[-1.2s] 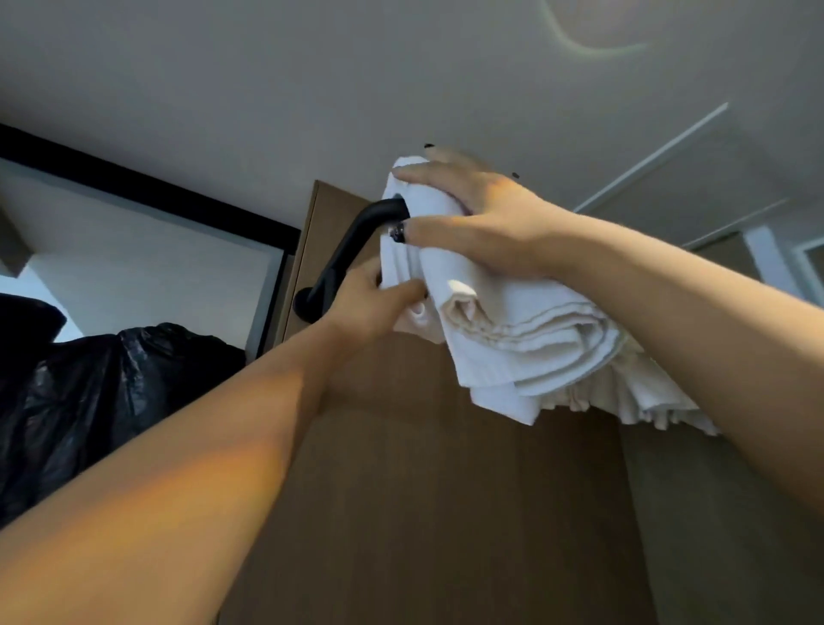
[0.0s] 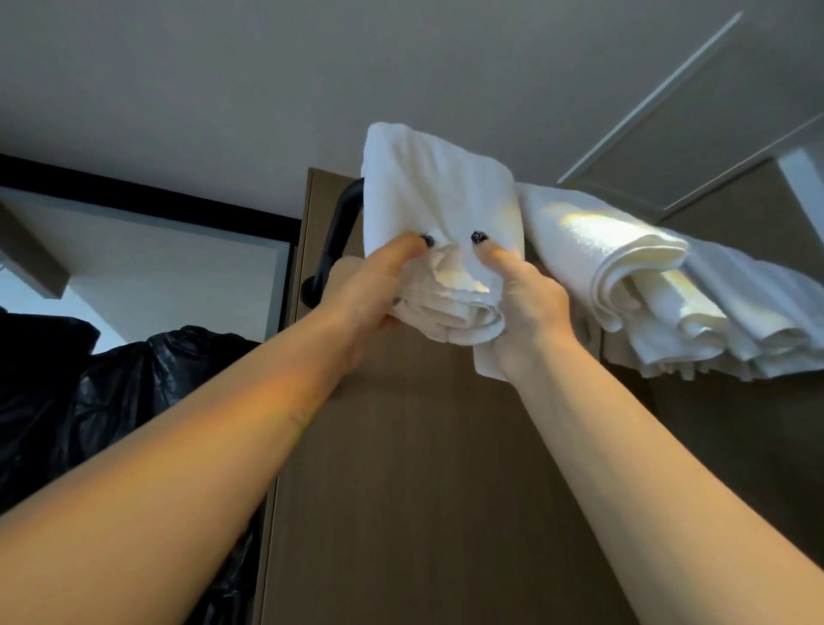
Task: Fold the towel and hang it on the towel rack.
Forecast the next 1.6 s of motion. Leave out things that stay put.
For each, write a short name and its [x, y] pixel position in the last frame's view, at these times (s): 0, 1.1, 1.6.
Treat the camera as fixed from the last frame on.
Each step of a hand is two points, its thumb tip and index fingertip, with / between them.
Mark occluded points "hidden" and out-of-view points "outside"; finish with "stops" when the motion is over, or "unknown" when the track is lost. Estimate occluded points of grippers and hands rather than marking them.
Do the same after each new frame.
folded white towel: [442, 232] [450, 234] [462, 227]
left hand: [425, 248]/[424, 265] [429, 256]/[425, 283] [466, 239]/[375, 260]
right hand: [470, 243]/[476, 259] [477, 273]/[466, 283] [504, 261]/[472, 275]

